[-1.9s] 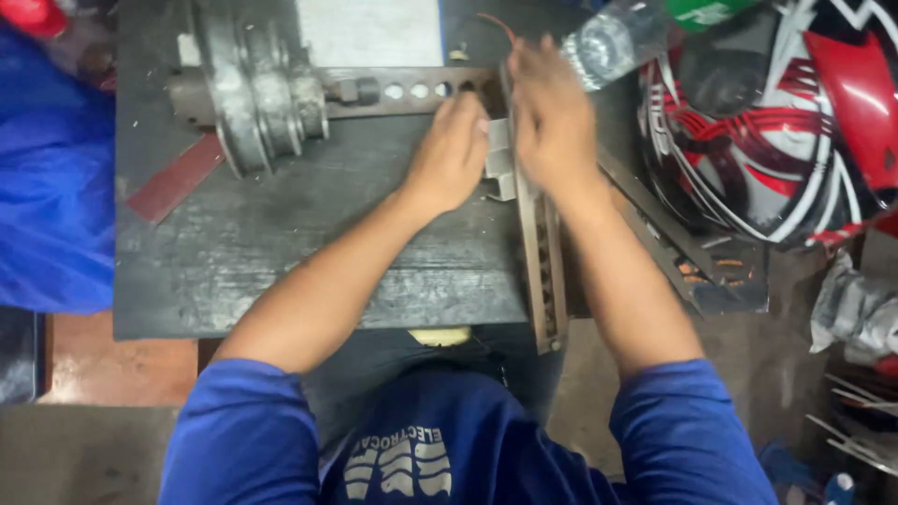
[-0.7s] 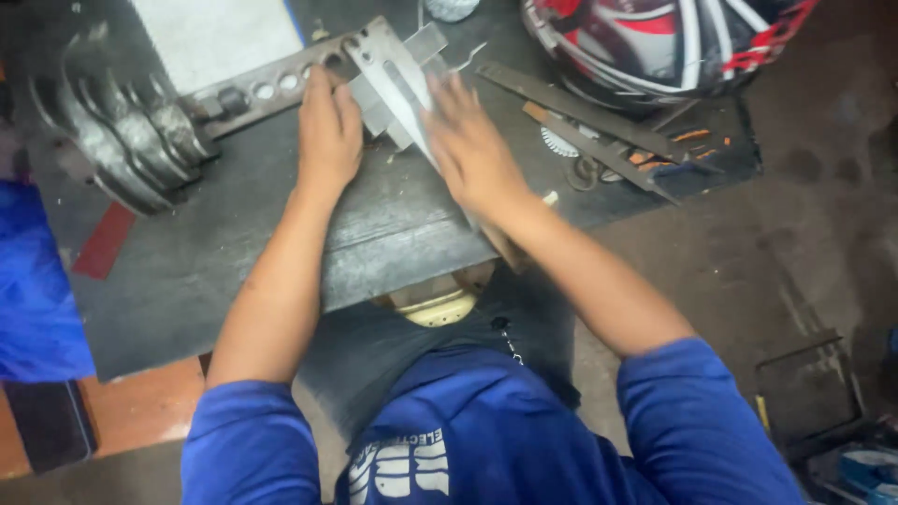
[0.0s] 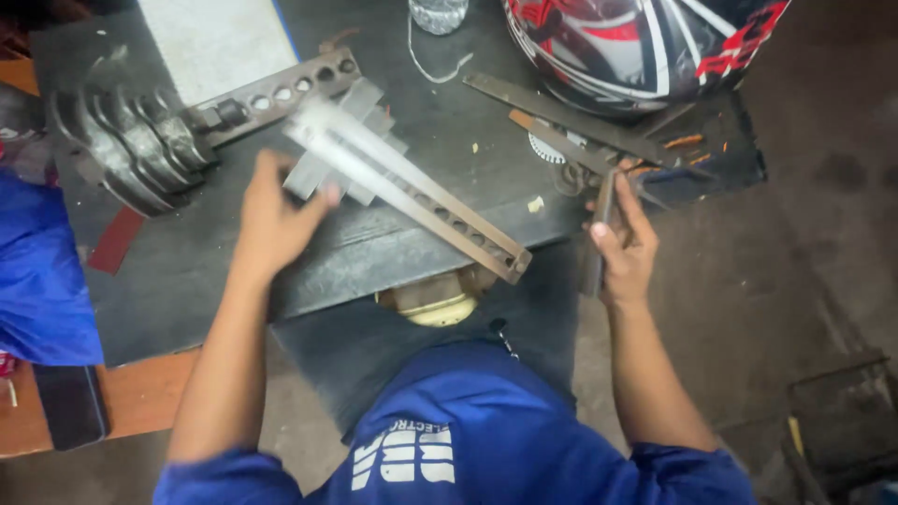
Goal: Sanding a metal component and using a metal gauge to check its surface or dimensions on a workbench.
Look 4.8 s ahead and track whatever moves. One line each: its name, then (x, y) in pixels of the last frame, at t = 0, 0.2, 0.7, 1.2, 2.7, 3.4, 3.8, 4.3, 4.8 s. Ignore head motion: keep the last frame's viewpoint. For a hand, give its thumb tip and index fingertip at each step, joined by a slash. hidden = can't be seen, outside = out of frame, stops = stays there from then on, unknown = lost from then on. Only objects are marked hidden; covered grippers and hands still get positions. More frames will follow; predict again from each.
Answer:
slotted metal bar with stepped block: (386, 175) (371, 191) (340, 218) (296, 243) (297, 240) (296, 242) (292, 239) (286, 244) (283, 244)
grey rectangular sanding stone: (600, 236) (583, 240) (591, 244) (536, 256) (451, 179) (460, 189) (456, 180) (444, 169) (461, 190)
left hand: (332, 186)/(295, 165) (336, 222)/(283, 196) (304, 258)/(235, 243) (253, 267)/(165, 222) (119, 282)/(174, 228) (132, 275)/(172, 227) (132, 271)/(172, 227) stops
right hand: (590, 224)/(619, 178) (565, 242)/(596, 186) (569, 250)/(602, 191) (508, 264)/(552, 179) (425, 155)/(439, 128) (429, 158)/(447, 128) (429, 150)/(446, 114) (425, 142)/(435, 122) (436, 158)/(452, 126)

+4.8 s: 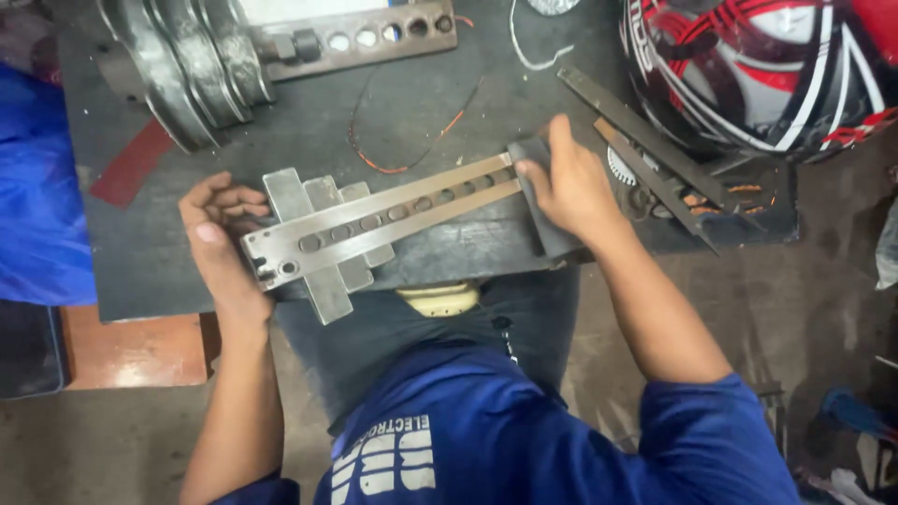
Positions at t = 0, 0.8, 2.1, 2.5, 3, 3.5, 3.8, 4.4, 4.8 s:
grey rectangular sanding stone: (543, 196) (532, 189) (498, 159) (490, 150) (475, 168) (484, 191) (472, 169) (479, 226) (459, 222)
left hand: (203, 226)/(230, 180) (206, 222)/(232, 183) (209, 223)/(230, 185) (216, 222)/(244, 179) (223, 227)/(253, 183) (223, 223)/(250, 179) (223, 226)/(256, 182) stops
right hand: (524, 157)/(551, 127) (514, 154)/(543, 111) (489, 122)/(495, 99) (455, 102)/(444, 72) (418, 138)/(424, 67) (431, 171)/(443, 84) (411, 148)/(429, 57) (411, 223)/(424, 119) (381, 219)/(386, 113)

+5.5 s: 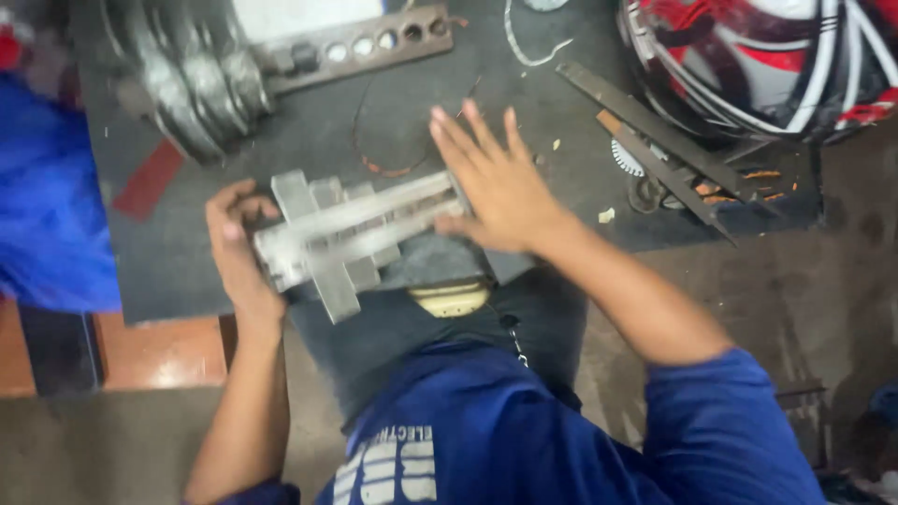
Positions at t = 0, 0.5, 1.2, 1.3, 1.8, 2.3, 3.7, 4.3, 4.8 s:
grey rectangular sanding stone: (494, 224) (430, 200) (416, 211) (450, 222) (506, 195) (518, 171) (632, 196) (565, 217) (532, 201)
left hand: (227, 227)/(254, 190) (226, 224)/(255, 188) (230, 219)/(255, 186) (226, 221)/(249, 186) (232, 220)/(255, 188) (225, 213)/(246, 184) (239, 209)/(241, 191) stops
right hand: (426, 215)/(432, 117) (367, 183)/(369, 92) (345, 218)/(346, 107) (376, 237)/(375, 123) (436, 190)/(445, 96) (460, 165)/(476, 76) (616, 179)/(682, 119) (564, 231)/(563, 189) (545, 214)/(520, 196)

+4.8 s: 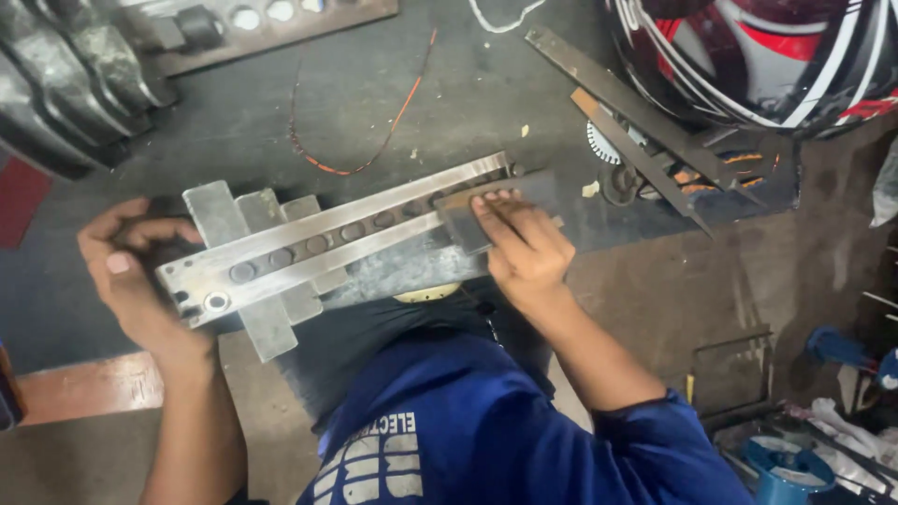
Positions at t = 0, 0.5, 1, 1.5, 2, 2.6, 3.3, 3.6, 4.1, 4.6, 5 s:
grey rectangular sanding stone: (491, 210) (457, 240) (520, 213) (485, 220) (518, 207) (524, 243) (501, 217) (460, 219) (455, 226) (454, 220) (443, 190)
right hand: (507, 225)/(477, 204) (472, 249)/(434, 231) (528, 232)/(512, 192) (498, 245)/(479, 205) (522, 230)/(503, 196) (538, 282)/(517, 225) (493, 240)/(473, 205) (454, 272)/(429, 234) (436, 264)/(416, 217) (412, 291)/(433, 208) (383, 311)/(383, 191)

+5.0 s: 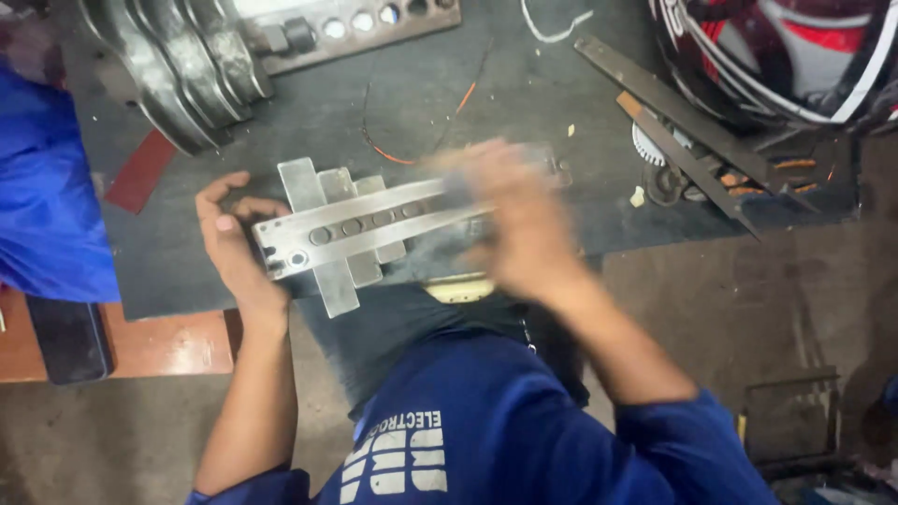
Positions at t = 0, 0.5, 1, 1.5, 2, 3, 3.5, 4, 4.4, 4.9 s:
slotted metal bar with stepped block: (379, 220) (377, 222) (375, 221) (376, 218) (373, 223) (377, 220) (380, 222) (400, 208) (374, 212) (408, 211)
grey rectangular sanding stone: (498, 175) (498, 175) (473, 204) (448, 224) (506, 187) (517, 158) (531, 172) (304, 247) (533, 162) (583, 230)
left hand: (220, 214)/(240, 179) (221, 215)/(244, 178) (224, 217)/(244, 177) (222, 217)/(242, 178) (215, 218)/(234, 177) (232, 216)/(243, 186) (227, 217)/(236, 189) (208, 218)/(224, 178) (197, 220)/(219, 179) (255, 252)/(280, 217)
right hand: (436, 284)/(445, 174) (458, 263)/(490, 159) (436, 302)/(469, 190) (434, 304)/(460, 189) (452, 272)/(494, 166) (493, 227)/(541, 146) (518, 231)/(536, 163) (351, 371)/(312, 244) (489, 256)/(522, 161) (582, 240)/(583, 219)

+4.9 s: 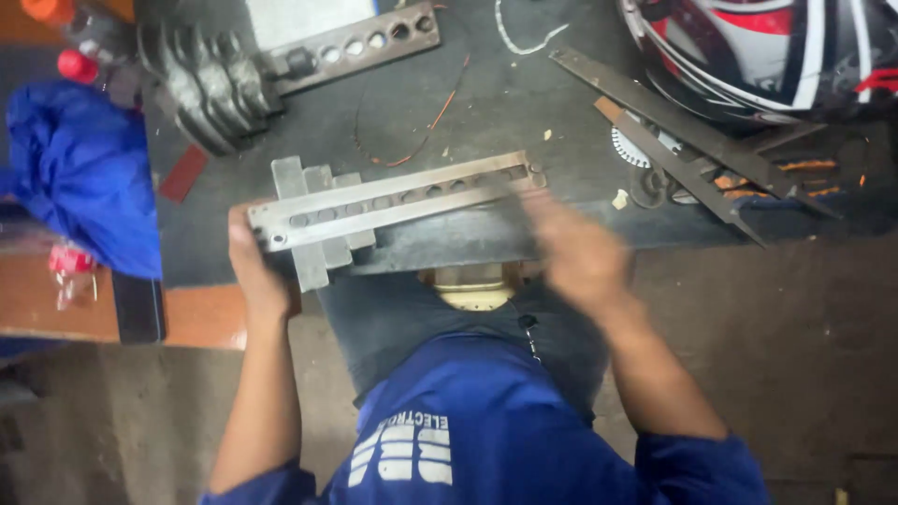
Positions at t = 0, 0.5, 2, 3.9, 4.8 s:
slotted metal bar with stepped block: (379, 203) (378, 211) (319, 193) (412, 184) (409, 196)
grey rectangular sanding stone: (540, 222) (622, 167) (461, 195) (491, 298) (471, 270)
left hand: (233, 227)/(271, 206) (232, 223)/(273, 197) (196, 142)/(232, 144) (438, 128)/(419, 141) (364, 159)/(366, 160)
right hand: (541, 231)/(538, 210) (632, 187)/(658, 154) (466, 203)/(471, 168) (480, 298)/(514, 284) (464, 279)/(499, 259)

